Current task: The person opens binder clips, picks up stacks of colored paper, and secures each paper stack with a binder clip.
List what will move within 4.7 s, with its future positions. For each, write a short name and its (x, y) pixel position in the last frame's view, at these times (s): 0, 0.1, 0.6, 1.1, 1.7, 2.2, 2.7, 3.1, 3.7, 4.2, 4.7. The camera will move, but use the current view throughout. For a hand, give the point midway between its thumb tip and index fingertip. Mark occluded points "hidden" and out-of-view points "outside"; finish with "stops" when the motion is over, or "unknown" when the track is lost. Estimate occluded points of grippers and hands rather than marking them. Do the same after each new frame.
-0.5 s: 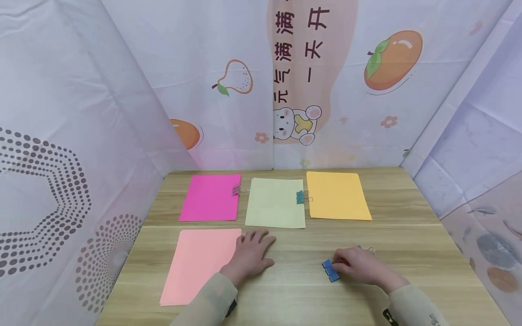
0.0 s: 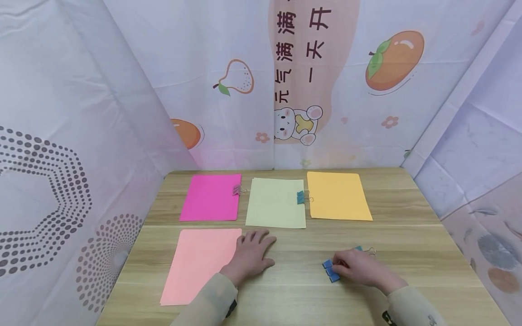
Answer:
blue binder clip: (330, 271) (330, 271) (330, 271) (330, 271) (330, 271) (329, 269) (328, 268) (325, 267) (321, 270) stops

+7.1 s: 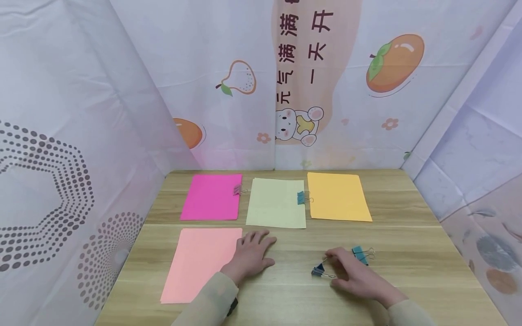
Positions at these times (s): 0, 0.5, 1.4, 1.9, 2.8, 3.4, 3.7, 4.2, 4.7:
blue binder clip: (319, 270) (319, 271) (319, 271) (318, 270) (316, 266) (316, 264) (317, 264) (318, 262) (321, 259)

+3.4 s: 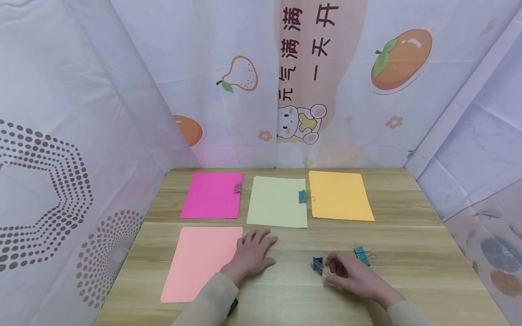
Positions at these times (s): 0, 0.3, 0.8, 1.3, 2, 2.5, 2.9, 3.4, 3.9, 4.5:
blue binder clip: (318, 264) (318, 264) (320, 263) (322, 259) (327, 256) (329, 255) (330, 254) (332, 251) (333, 249) (335, 247)
right hand: (327, 275) (327, 274) (327, 271) (330, 267) (335, 263) (338, 262) (341, 262) (342, 261) stops

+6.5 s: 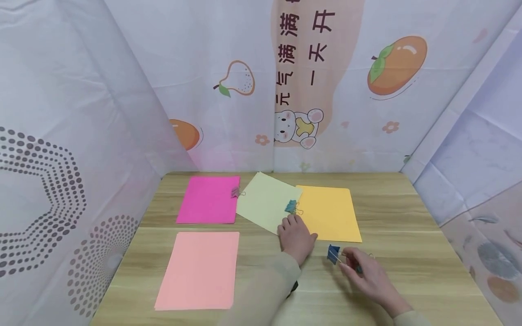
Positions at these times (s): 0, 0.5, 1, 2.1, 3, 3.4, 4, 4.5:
yellow paper stack: (328, 214) (329, 214) (341, 218) (336, 224) (330, 232) (325, 234) (317, 235) (310, 226)
left hand: (305, 228) (306, 229) (309, 231) (302, 225) (299, 231) (293, 231) (283, 230) (279, 226)

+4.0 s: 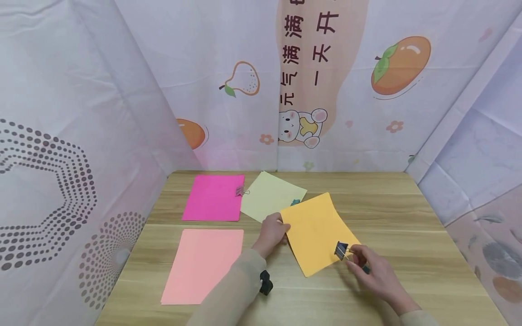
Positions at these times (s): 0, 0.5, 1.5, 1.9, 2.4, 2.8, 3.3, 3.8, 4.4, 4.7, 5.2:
blue binder clip: (341, 250) (342, 249) (336, 241) (335, 234) (334, 228) (332, 224) (328, 224) (325, 225) (326, 223) (329, 222) (336, 220)
yellow paper stack: (320, 233) (313, 224) (298, 209) (294, 206) (291, 207) (290, 208) (290, 209) (294, 213) (297, 212) (300, 215) (308, 218)
left hand: (287, 228) (283, 224) (268, 220) (263, 221) (260, 223) (258, 223) (258, 224) (260, 226) (265, 228) (265, 231) (262, 235)
right hand: (350, 261) (350, 260) (345, 249) (344, 241) (344, 235) (342, 232) (338, 231) (333, 232) (334, 228) (337, 226) (344, 221)

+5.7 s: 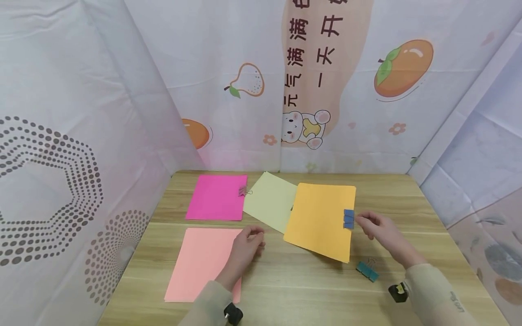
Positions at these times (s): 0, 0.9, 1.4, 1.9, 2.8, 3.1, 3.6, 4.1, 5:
blue binder clip: (348, 219) (367, 216) (370, 214) (367, 209) (369, 204) (364, 202) stops
yellow paper stack: (321, 221) (340, 220) (342, 218) (342, 216) (344, 210) (340, 207) stops
left hand: (261, 234) (234, 248) (235, 255) (234, 258) (234, 260) (234, 260) (233, 259) (227, 257) (225, 257)
right hand: (357, 220) (377, 217) (377, 214) (373, 207) (377, 198) (384, 199) (381, 211) (376, 229) (367, 258)

